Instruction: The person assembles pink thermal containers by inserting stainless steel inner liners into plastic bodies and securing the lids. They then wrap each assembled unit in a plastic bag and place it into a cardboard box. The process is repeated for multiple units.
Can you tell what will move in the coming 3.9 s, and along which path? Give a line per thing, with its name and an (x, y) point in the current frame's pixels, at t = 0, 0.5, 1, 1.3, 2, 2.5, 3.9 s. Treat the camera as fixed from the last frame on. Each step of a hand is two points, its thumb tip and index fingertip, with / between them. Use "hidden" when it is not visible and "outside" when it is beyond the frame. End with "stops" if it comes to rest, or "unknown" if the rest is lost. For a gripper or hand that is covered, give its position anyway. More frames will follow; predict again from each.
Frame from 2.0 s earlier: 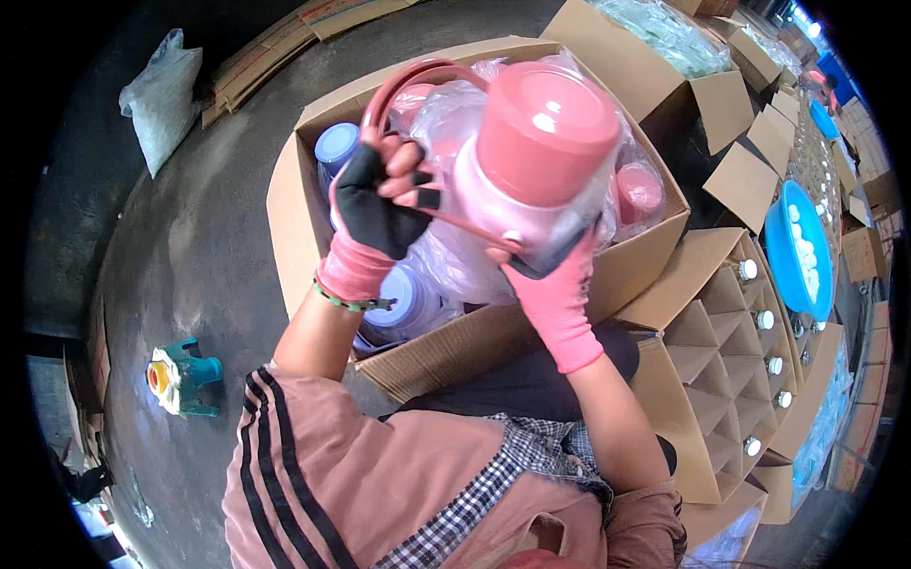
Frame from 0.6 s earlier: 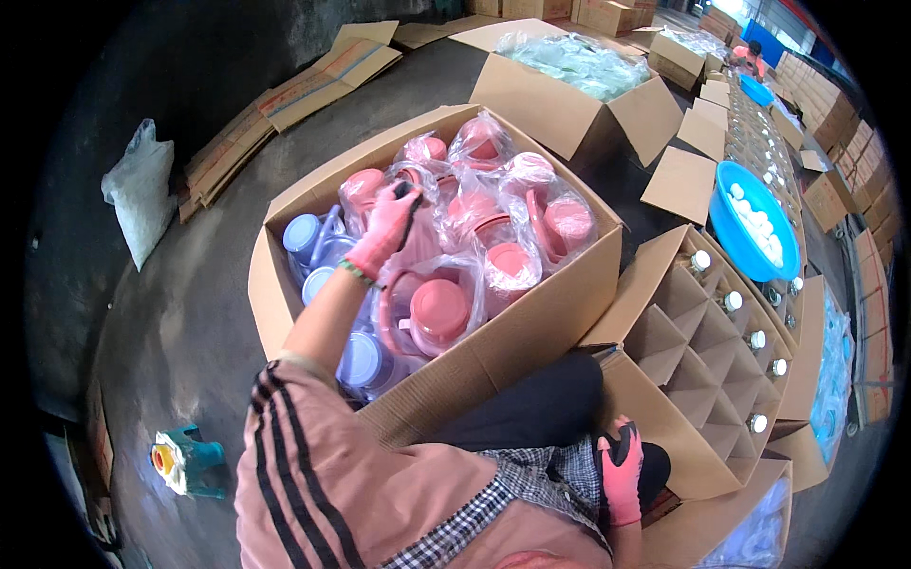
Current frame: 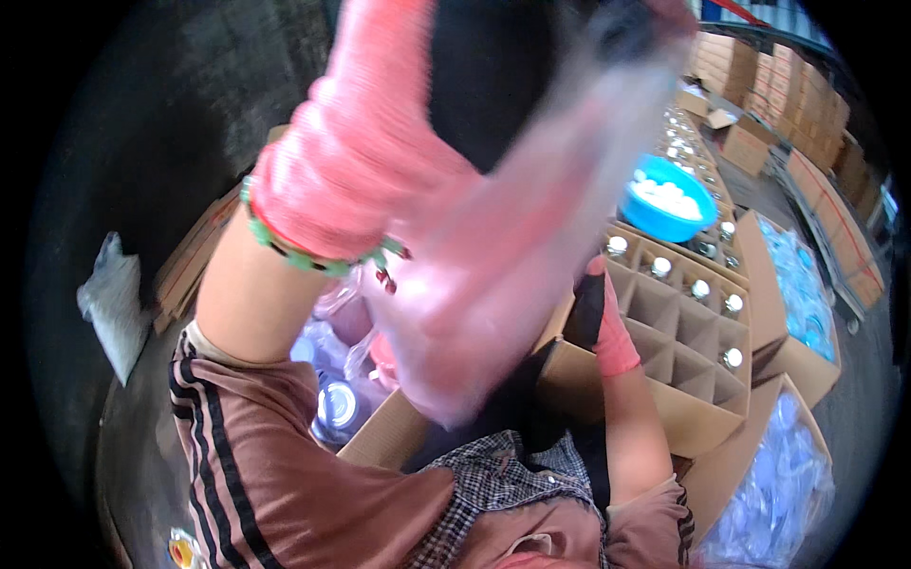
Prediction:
pink thermos body: (477, 292) (613, 347) (635, 390) (641, 417) (627, 446) (647, 440) (564, 409)
clear plastic bag: (534, 228) (664, 325) (610, 427) (595, 434) (574, 444) (586, 398) (518, 434)
left hand: outside (682, 444)/(684, 421) (532, 462)/(549, 387) (584, 339)/(598, 337) (626, 412)/(642, 390) (575, 446)/(596, 410) (490, 429)/(489, 420)
right hand: (581, 273)/(572, 248) (615, 424)/(636, 403) (657, 440)/(669, 405) (676, 479)/(700, 434) (722, 476)/(745, 437) (622, 482)/(644, 453) (542, 473)/(554, 464)

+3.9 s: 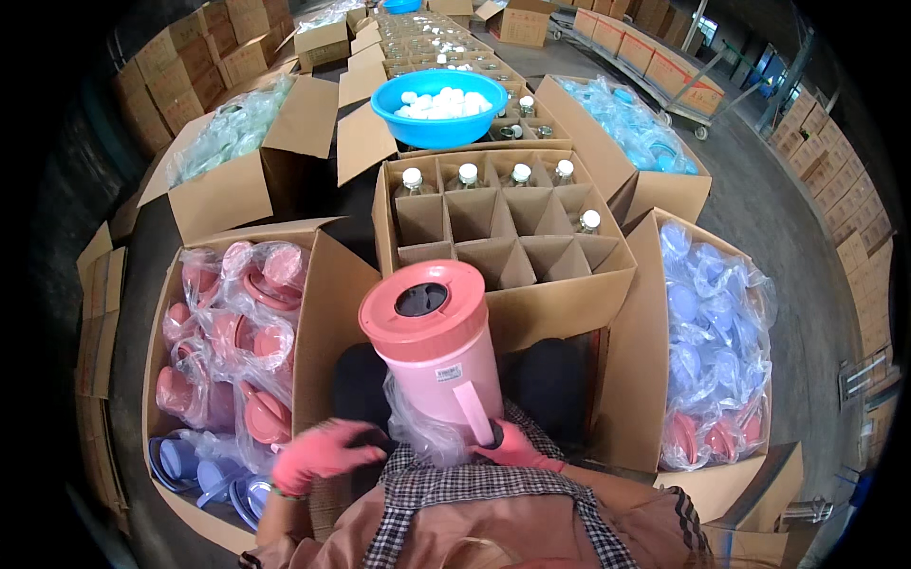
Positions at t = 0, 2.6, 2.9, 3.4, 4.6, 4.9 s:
pink thermos body: (444, 373) (453, 334) (453, 334) (453, 334) (459, 354) (459, 354)
round pink base lid with black plug: (423, 304) (435, 223) (441, 225) (403, 209) (338, 302) (347, 310)
shiny silver inner liner: (588, 223) (584, 225) (586, 227) (601, 190) (452, 257) (456, 304)
clear plastic bag: (420, 424) hidden hidden (427, 405) stops
left hand: (386, 447)/(382, 435) (419, 238)/(411, 232) (422, 238)/(413, 233) (372, 234)/(378, 228) (353, 272)/(385, 264) (361, 276)/(404, 266)
right hand: (468, 443)/(473, 425) (575, 229)/(588, 214) (577, 233)/(591, 223) (625, 166)/(638, 153) (480, 266)/(492, 206) (473, 323)/(474, 296)

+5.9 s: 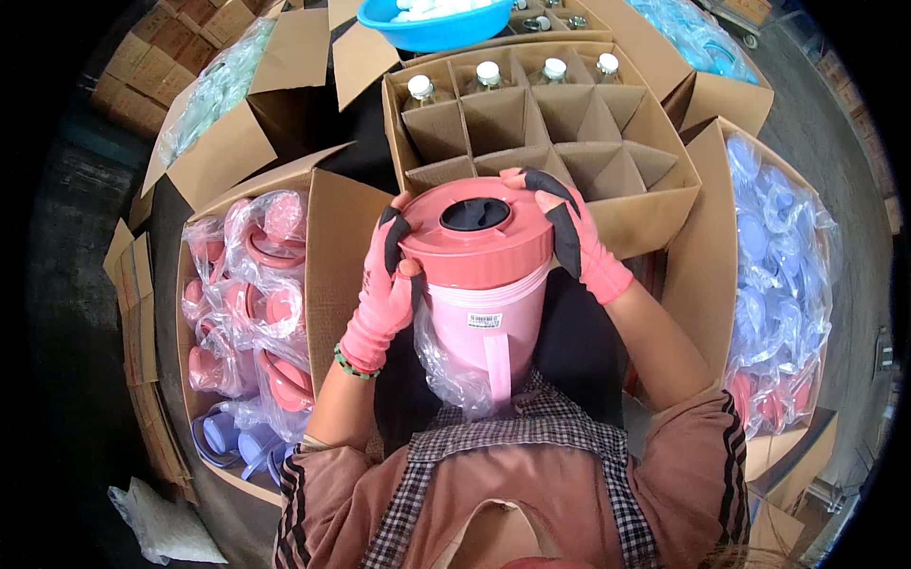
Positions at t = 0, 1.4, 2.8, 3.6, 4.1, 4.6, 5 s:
pink thermos body: (484, 327) (484, 327) (480, 359) (482, 348) (496, 345) (500, 347) (484, 340)
round pink base lid with black plug: (475, 228) (480, 258) (475, 253) (472, 250) (475, 252) (479, 252) (455, 252)
left hand: (414, 257)/(413, 219) (410, 271)/(421, 232) (442, 340)/(426, 278) (406, 234)/(422, 212) (451, 324)/(424, 269) (455, 328)/(444, 283) (405, 191)/(424, 212)
right hand: (537, 190)/(513, 176) (540, 204)/(506, 184) (530, 324)/(522, 259) (543, 216)/(518, 212) (533, 298)/(535, 238) (528, 305)/(520, 265) (499, 195)/(498, 227)

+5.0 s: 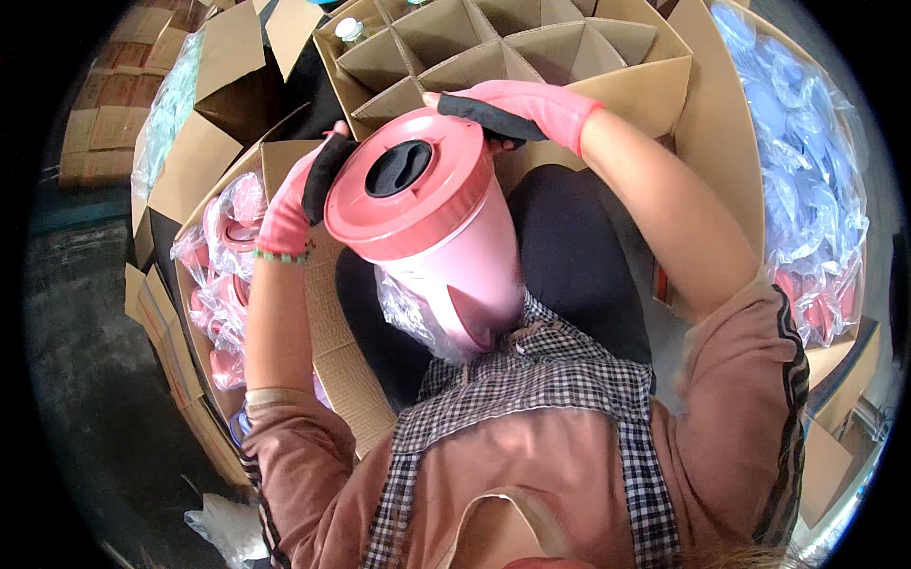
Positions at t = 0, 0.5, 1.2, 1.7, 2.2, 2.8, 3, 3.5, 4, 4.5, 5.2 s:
pink thermos body: (455, 270) (465, 326) (476, 328) (462, 319) (482, 305) (444, 300) (447, 309) (437, 301) (446, 289) (437, 302) (448, 303)
round pink base lid with black plug: (406, 179) (426, 233) (455, 229) (433, 217) (441, 211) (401, 173) (393, 161) (418, 203) (432, 197) (437, 211) (444, 204)
left hand: (337, 133)/(366, 148) (378, 169)/(388, 198) (391, 192)/(410, 204) (375, 253)/(345, 215) (406, 224)/(387, 189) (336, 221)/(295, 182) (387, 214)/(310, 164) (338, 203)/(383, 141) (370, 212)/(388, 154) (365, 247)/(391, 168) (365, 239)/(388, 167)
right hand: (428, 101)/(445, 138) (432, 150)/(458, 175) (367, 178)/(410, 186) (444, 93)/(419, 125) (508, 108)/(481, 128) (516, 36)/(447, 58) (497, 37)/(442, 45) (461, 192)/(461, 161) (461, 180)/(481, 172) (527, 185)/(511, 181) (473, 183)/(489, 169)

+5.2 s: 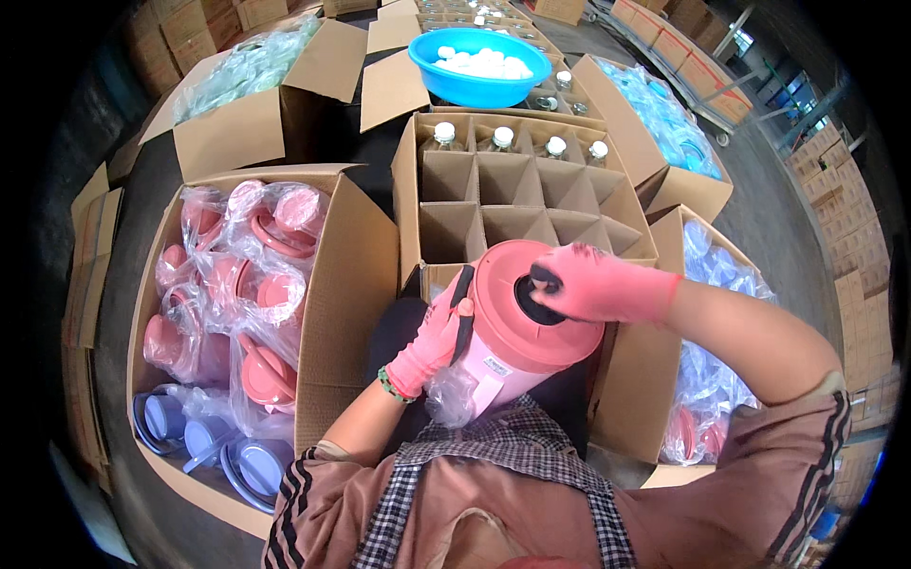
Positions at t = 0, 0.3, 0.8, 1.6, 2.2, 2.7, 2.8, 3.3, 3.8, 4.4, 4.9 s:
round pink base lid with black plug: (538, 302) (545, 311) (540, 310) (537, 314) (513, 283) (521, 294) (506, 291) (539, 302) stops
clear plastic bag: (451, 395) (451, 395) (451, 395) (451, 395) (429, 353) (164, 131) (178, 134) (556, 249) (561, 186) (529, 203) (485, 206)
left hand: (472, 300)/(484, 262) (480, 311)/(492, 270) (481, 303)/(492, 270) (474, 310)/(480, 275) (438, 410)/(449, 389) (69, 242)/(65, 211) (124, 244)/(101, 201) (455, 407)/(468, 398) (442, 209)/(449, 199) (467, 221)/(465, 170) (456, 257)/(462, 229)
right hand: (546, 298)/(554, 294) (572, 316)/(571, 308) (554, 306)/(557, 303) (531, 310)/(538, 305) (486, 393)/(483, 405) (505, 414)/(500, 411) (503, 416)/(501, 416) (625, 280)/(619, 257) (618, 263)/(628, 215) (621, 270)/(599, 233) (584, 297)/(578, 286)

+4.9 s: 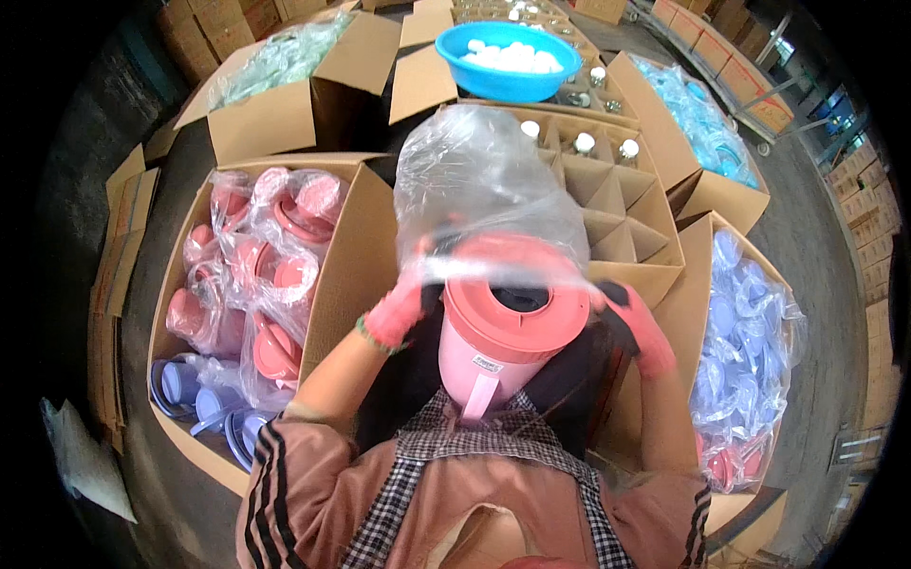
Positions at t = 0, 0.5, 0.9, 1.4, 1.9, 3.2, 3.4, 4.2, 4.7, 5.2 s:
pink thermos body: (488, 363) (495, 344) (476, 336) (409, 264) (338, 270) (120, 397) (216, 355) (200, 337) (200, 337) hidden
round pink base lid with black plug: (518, 296) (511, 288) (453, 223) (320, 138) (188, 176) hidden hidden hidden hidden hidden
clear plastic bag: (487, 199) (457, 276) (412, 241) (415, 235) (344, 247) (80, 417) (198, 376) (163, 342) (163, 342) hidden
pink thermos with carry handle: (204, 320) (204, 320) (204, 320) (204, 320) (204, 320) (204, 320) (204, 320) (201, 308) (92, 273) (458, 250)
left hand: (453, 250)/(465, 222) (458, 415)/(459, 391) (468, 331)/(476, 306) (379, 362)/(375, 320) (295, 339)/(304, 318) (217, 393)/(160, 381) (239, 370)/(235, 372) (231, 288)/(228, 290) (60, 235)/(61, 205) unknown
right hand: (591, 298)/(588, 287) (563, 348)/(554, 332) (573, 342)/(572, 320) (507, 410)/(531, 356) (543, 387)/(544, 349) (120, 314)/(126, 332) (228, 287)/(226, 284) (525, 344)/(530, 325) (464, 304)/(467, 273) (554, 285)/(568, 240)

